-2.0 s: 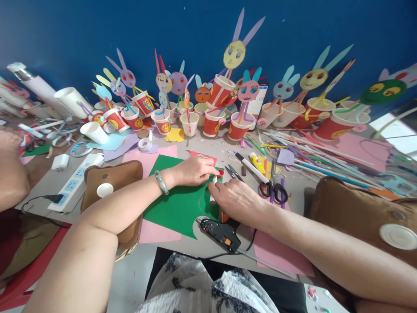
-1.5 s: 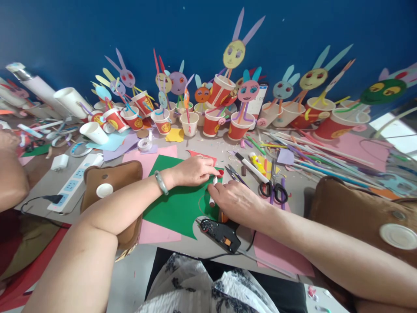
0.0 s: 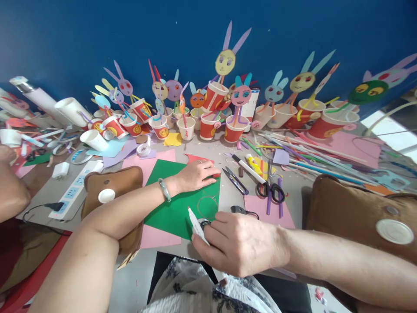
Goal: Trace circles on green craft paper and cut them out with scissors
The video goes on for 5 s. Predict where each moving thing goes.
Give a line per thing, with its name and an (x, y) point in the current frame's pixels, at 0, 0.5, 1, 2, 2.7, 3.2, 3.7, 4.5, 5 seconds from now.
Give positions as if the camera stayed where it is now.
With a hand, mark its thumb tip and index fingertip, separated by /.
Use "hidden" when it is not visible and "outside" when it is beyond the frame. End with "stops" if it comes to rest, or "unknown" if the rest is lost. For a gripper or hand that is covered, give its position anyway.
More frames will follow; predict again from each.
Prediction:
white marker pen: (202, 235) (201, 238) (201, 238) (202, 243) (202, 242) (203, 245) (234, 168) (229, 162) (230, 164)
small red bottle cap: (216, 175) (208, 164) (207, 169) (211, 174) stops
left hand: (215, 180)/(219, 174) (206, 166)/(213, 165) (208, 172)/(213, 171) (211, 175)/(217, 175) stops
right hand: (204, 243)/(197, 236) (202, 247)/(195, 238) (202, 247)/(196, 238) (202, 246)/(196, 238) (201, 246)/(197, 238) (200, 254)/(196, 243) (228, 177)/(215, 167) (223, 166)/(214, 160) (221, 165)/(215, 158)

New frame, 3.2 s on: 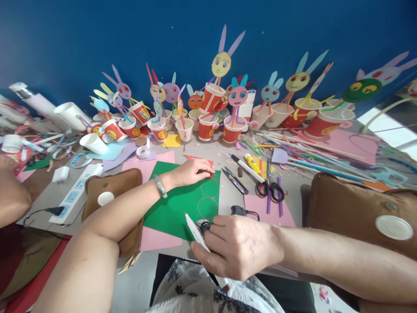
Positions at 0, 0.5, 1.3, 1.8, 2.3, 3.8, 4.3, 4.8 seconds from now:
white marker pen: (204, 246) (232, 168) (227, 163) (228, 164) (228, 180) (210, 191) (220, 187) (225, 177)
right hand: (200, 255)/(197, 244) (227, 177)/(214, 168) (221, 167)/(213, 161) (220, 165)/(214, 158) (220, 179)/(221, 181) (208, 192)/(214, 196) (213, 184)/(217, 190) (220, 177)/(222, 180)

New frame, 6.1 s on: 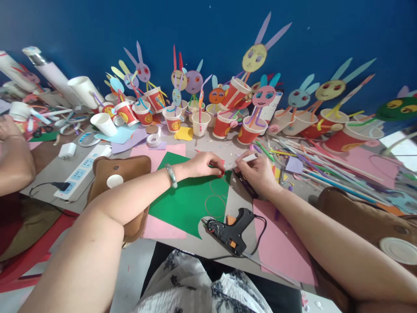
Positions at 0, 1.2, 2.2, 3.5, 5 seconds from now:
white marker pen: (244, 160) (245, 156) (224, 153) (230, 154) (249, 159)
small red bottle cap: (222, 172) (222, 172) (218, 174) (220, 175) (240, 178)
left hand: (222, 175)/(223, 174) (223, 175)/(222, 163) (221, 174)/(220, 151) (222, 174)/(220, 153) (209, 169)/(217, 162)
right hand: (237, 160)/(239, 167) (237, 155)/(240, 156) (220, 151)/(226, 157) (225, 152)/(231, 156) (248, 158)/(242, 154)

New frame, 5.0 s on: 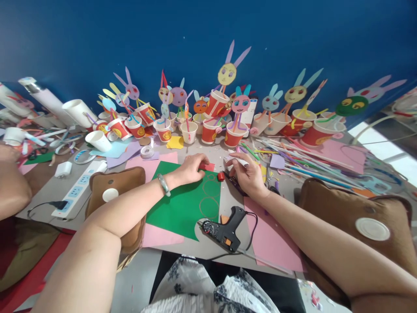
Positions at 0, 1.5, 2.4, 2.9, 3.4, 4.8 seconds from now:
white marker pen: (235, 161) (259, 152) (241, 158) (231, 167) (229, 166) (229, 163)
small red bottle cap: (221, 177) (221, 177) (221, 177) (222, 177) (206, 175) (209, 173)
left hand: (201, 173)/(207, 166) (201, 175)/(201, 169) (200, 175)/(201, 170) (200, 175)/(202, 171) (205, 175)/(210, 175) (213, 177)/(213, 173)
right hand: (232, 160)/(228, 156) (254, 163)/(254, 156) (237, 175)/(235, 166) (229, 180)/(224, 175) (218, 177)/(221, 170) (218, 174)/(223, 169)

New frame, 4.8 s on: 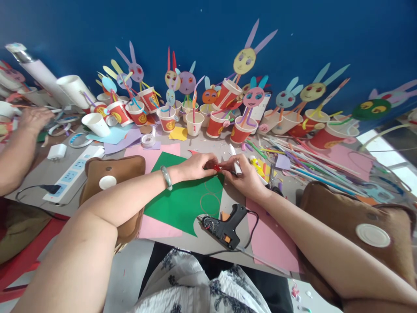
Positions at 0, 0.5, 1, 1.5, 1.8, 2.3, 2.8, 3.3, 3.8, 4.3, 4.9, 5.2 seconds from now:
white marker pen: (235, 159) (239, 158) (240, 157) (240, 158) (239, 158) (235, 166) (231, 169) (248, 156) (240, 160) (233, 163) stops
small red bottle cap: (218, 168) (220, 168) (222, 169) (223, 171) (224, 170) (225, 171) (224, 171) (231, 167) (228, 168) (223, 171) stops
left hand: (216, 172)/(217, 168) (216, 171)/(219, 167) (217, 173)/(219, 170) (217, 174)/(218, 171) (216, 174)/(219, 171) (217, 175)/(219, 172) (217, 175)/(219, 173) (225, 170)/(222, 165) (222, 172)/(222, 168) stops
right hand: (222, 170)/(228, 165) (226, 167)/(231, 163) (229, 167)/(232, 161) (229, 168)/(231, 162) (229, 170)/(230, 163) (226, 174)/(225, 170) (223, 176)/(220, 174) (222, 174)/(233, 164) (224, 173)/(227, 166) (221, 173)/(220, 169) stops

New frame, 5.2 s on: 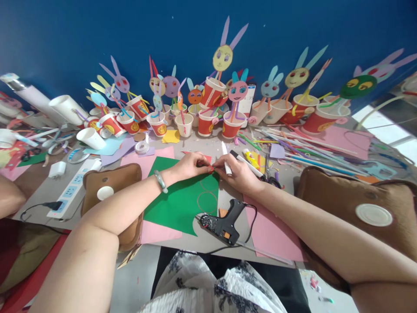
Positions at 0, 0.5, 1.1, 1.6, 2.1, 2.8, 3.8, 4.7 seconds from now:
white marker pen: (226, 159) (225, 160) (225, 160) (224, 160) (228, 160) (224, 163) (224, 164) (229, 148)
left hand: (214, 170)/(211, 170) (213, 170)/(210, 170) (212, 170)/(209, 170) (213, 169)/(210, 170) (212, 170)/(209, 169) (210, 167)/(209, 167) (196, 176)/(201, 176) (193, 177)/(208, 173)
right hand: (217, 169)/(216, 165) (217, 169)/(215, 166) (217, 170)/(215, 167) (217, 169)/(215, 167) (221, 168)/(217, 165) (218, 171)/(214, 169) (218, 172)/(215, 171) (221, 149)/(216, 149)

